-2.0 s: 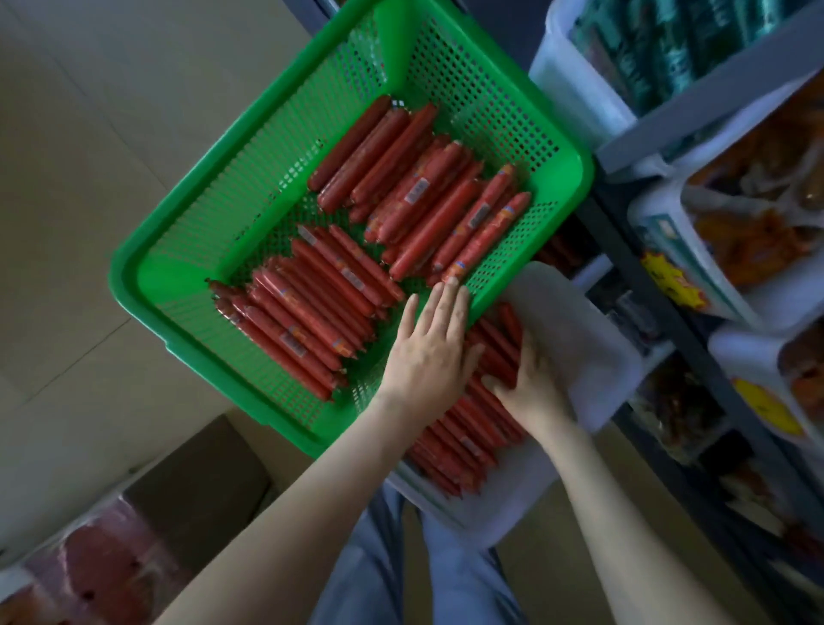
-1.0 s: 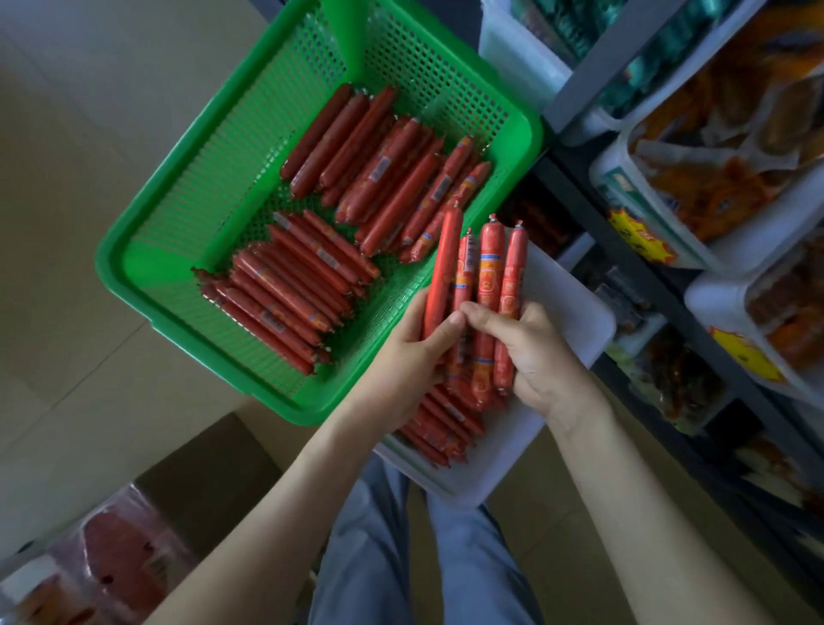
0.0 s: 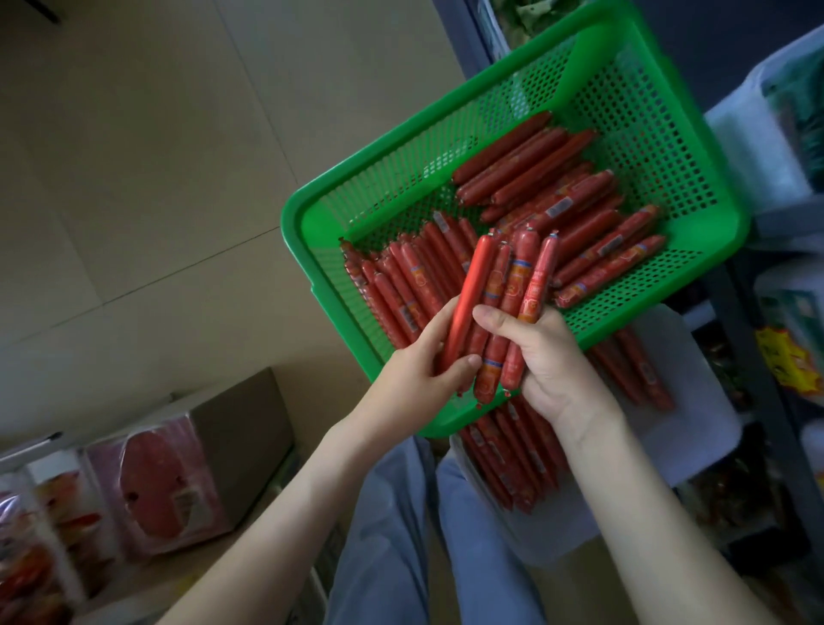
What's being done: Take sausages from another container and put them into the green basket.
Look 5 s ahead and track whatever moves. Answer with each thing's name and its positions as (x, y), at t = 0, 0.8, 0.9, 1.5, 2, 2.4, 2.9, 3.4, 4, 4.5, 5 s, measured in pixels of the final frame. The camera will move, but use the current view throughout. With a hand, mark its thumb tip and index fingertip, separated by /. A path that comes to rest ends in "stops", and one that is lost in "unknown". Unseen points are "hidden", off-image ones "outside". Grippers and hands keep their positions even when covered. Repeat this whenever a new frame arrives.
bunch of four red sausages: (502, 312) (438, 297) (445, 298) (476, 293) (392, 253) (585, 244) hidden hidden hidden hidden hidden
bunch of four red sausages: hidden hidden hidden hidden hidden hidden (622, 363) (593, 380) (682, 470) (606, 449) (525, 404)
left hand: (480, 352)/(471, 287) (399, 340)/(384, 301) (400, 341)/(385, 302) (472, 325)/(452, 302) (408, 290)/(406, 291) (503, 289)/(496, 253) (550, 399)/(552, 348) (533, 403)/(553, 347) (691, 450)/(692, 453) (589, 448)/(599, 422) (510, 430)/(512, 379)
right hand: (473, 313)/(468, 297) (410, 315)/(413, 305) (418, 310)/(417, 295) (467, 290)/(449, 266) (439, 292)/(435, 272) (552, 233)/(598, 231) (611, 378)/(654, 349) (580, 404)/(623, 360) (658, 480)/(643, 442) (590, 453)/(573, 425) (489, 408)/(487, 386)

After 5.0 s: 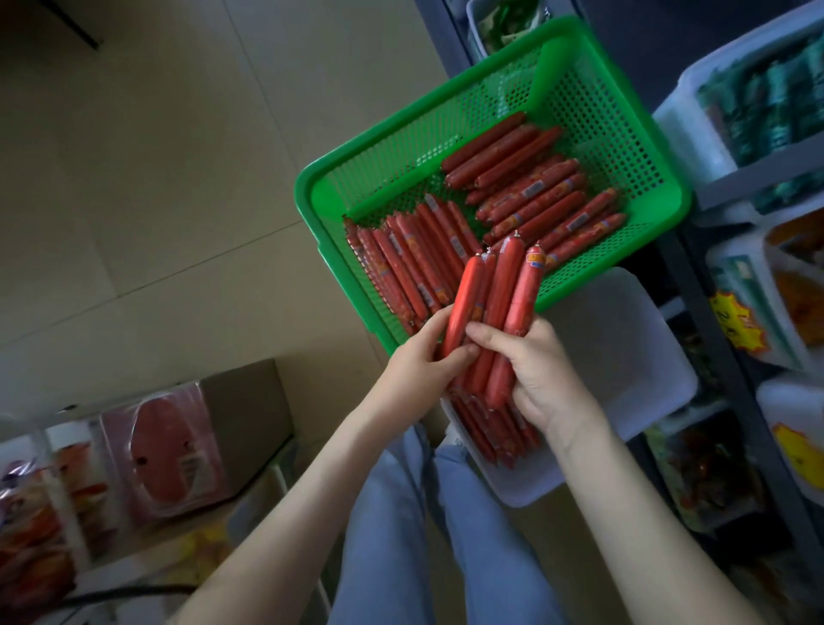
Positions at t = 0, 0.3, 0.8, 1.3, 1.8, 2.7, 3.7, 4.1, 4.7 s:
bunch of four red sausages: (494, 322) (488, 301) (475, 253) (468, 228) (502, 238) hidden hidden hidden hidden
bunch of three red sausages: hidden hidden hidden hidden hidden hidden (677, 358) (643, 336) (562, 299)
left hand: (482, 344)/(483, 301) (429, 304)/(414, 313) (398, 295)/(400, 267) (425, 255)/(420, 239) (491, 256)/(484, 219) (528, 296)/(527, 260) (656, 365)/(664, 355) (624, 356)/(629, 314) (559, 339)/(559, 279)
right hand: (465, 328)/(463, 308) (463, 297)/(468, 288) (451, 260)/(455, 241) (444, 242)/(445, 226) (487, 231)/(476, 231) (590, 291)/(625, 264) (659, 372)/(631, 348) (634, 337)/(619, 325) (548, 293)/(534, 283)

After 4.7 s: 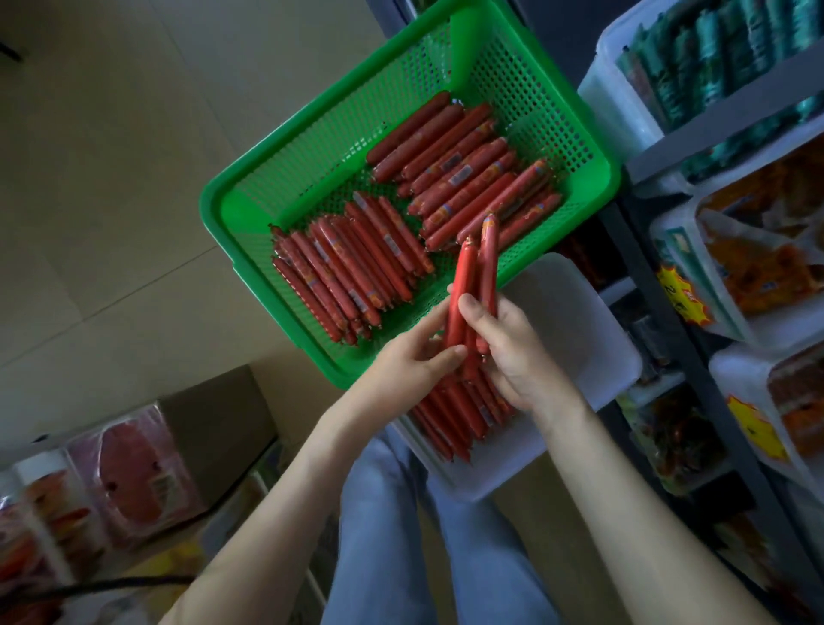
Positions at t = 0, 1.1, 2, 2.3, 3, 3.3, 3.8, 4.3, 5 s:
bunch of three red sausages: (472, 303) (343, 264) hidden hidden hidden hidden hidden hidden hidden
small bunch of red sausages: hidden hidden (482, 363) (495, 375) (520, 289) (511, 243) (471, 192) (477, 187) hidden
left hand: (470, 346)/(468, 282) (329, 300)/(298, 269) (437, 363)/(436, 299) (459, 368)/(450, 305) (440, 293)/(452, 282) (412, 298)/(409, 302) (402, 273)/(391, 257) (390, 249)/(382, 226) (430, 358)/(450, 308)
right hand: (459, 297)/(445, 288) (365, 279)/(398, 244) (464, 393)/(503, 351) (476, 392)/(487, 380) (493, 300)/(504, 292) (483, 251)/(495, 243) (448, 189)/(459, 193) (474, 167)/(488, 149) (464, 406)/(486, 349)

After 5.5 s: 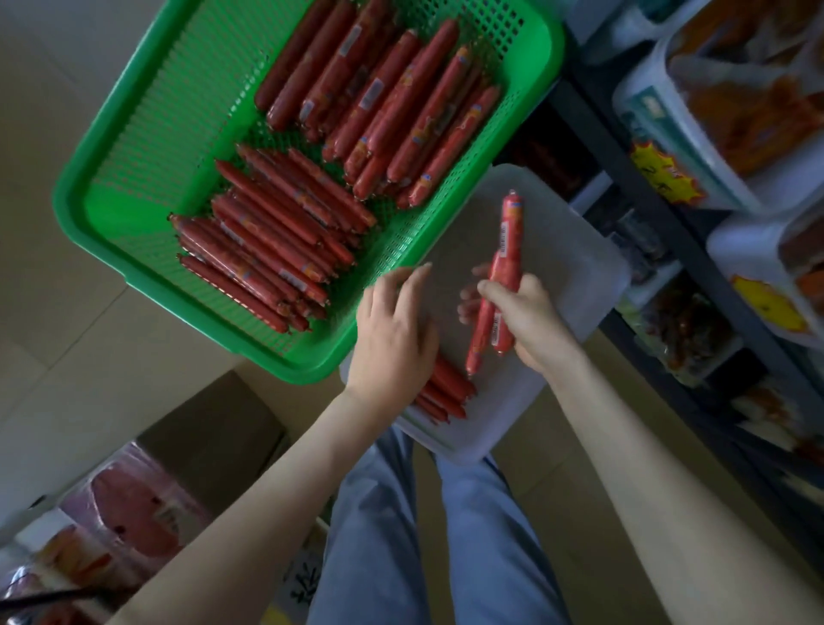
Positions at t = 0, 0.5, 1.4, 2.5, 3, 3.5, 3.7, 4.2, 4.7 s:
pair of red sausages: (498, 283) (425, 228) (411, 90) hidden hidden hidden hidden hidden hidden
bunch of four red sausages: (445, 384) (445, 384) (445, 384) (420, 345) (484, 312) (404, 279) (356, 244) (242, 245) (190, 235)
left hand: (427, 313)/(420, 267) (368, 257)/(355, 276) (321, 249)/(293, 195) (377, 355)/(366, 298) (470, 329)/(478, 324) (355, 313)/(364, 304) (252, 328)/(249, 320) (156, 322)/(145, 320) (156, 306)/(138, 307)
right hand: (479, 286)/(475, 275) (420, 216)/(418, 210) (384, 116)/(409, 62) (422, 376)/(445, 343) (458, 348)/(451, 328) (367, 309)/(391, 282) (315, 257)/(323, 244) (222, 260)/(219, 244) (223, 256)/(214, 232)

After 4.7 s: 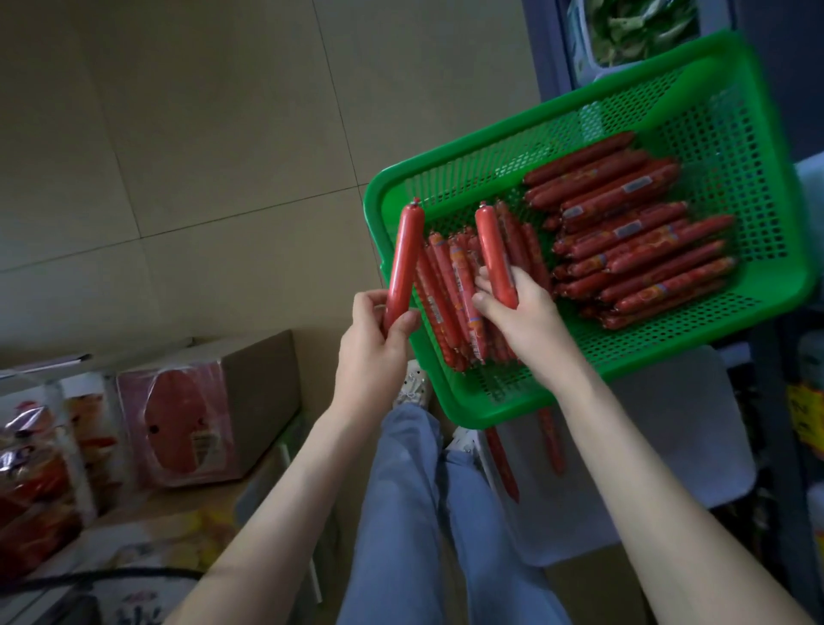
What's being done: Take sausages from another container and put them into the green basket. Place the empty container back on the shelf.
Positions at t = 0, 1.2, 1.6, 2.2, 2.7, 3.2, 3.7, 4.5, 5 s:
translucent white plastic container: (613, 448) (613, 448) (613, 448) (613, 448) (613, 448) (613, 448) (613, 448) (701, 531) hidden
bunch of four red sausages: (457, 264) (683, 223) hidden hidden hidden hidden hidden hidden hidden
pair of thin red sausages: (527, 451) (527, 451) (515, 448) (591, 426) (623, 401) (494, 288) (511, 276) hidden hidden
left hand: (410, 308)/(398, 301) (587, 257)/(628, 209) (600, 371)/(612, 327) (555, 441)/(578, 404) (537, 380)/(542, 351) (446, 343)/(458, 308) (524, 396)/(509, 342) (604, 505)/(602, 415) unknown
right hand: (472, 294)/(475, 272) (652, 384)/(728, 343) (506, 458)/(561, 392) (589, 447)/(588, 439) (608, 427)/(625, 374) (497, 317)/(520, 267) (574, 410)/(611, 366) outside/(813, 620) unknown

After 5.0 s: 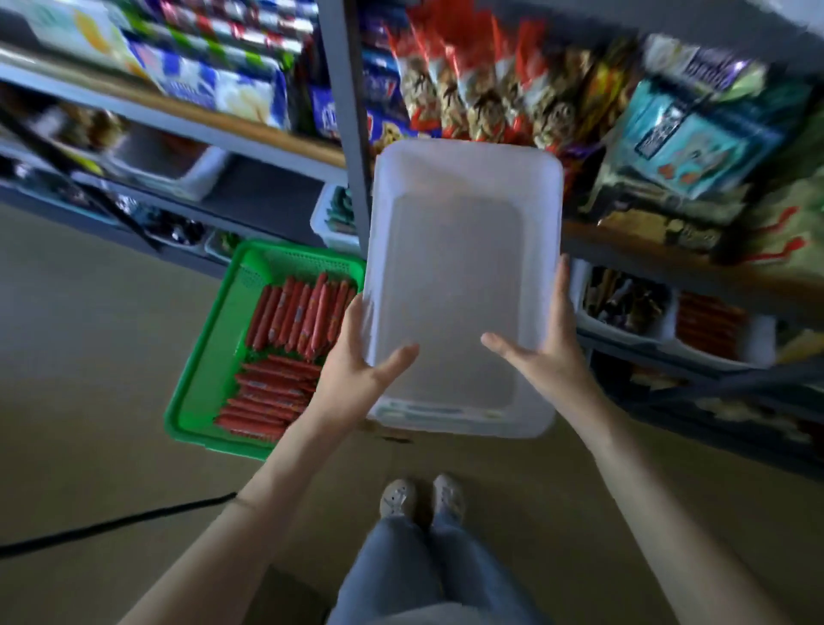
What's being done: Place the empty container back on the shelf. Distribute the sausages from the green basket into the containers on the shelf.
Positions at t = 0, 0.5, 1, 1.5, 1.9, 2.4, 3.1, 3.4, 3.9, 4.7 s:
translucent white plastic container: (463, 289) (742, 107) outside outside outside outside outside stops
left hand: (423, 343)/(375, 284) (708, 161)/outside unknown
right hand: (481, 330)/(564, 250) outside unknown

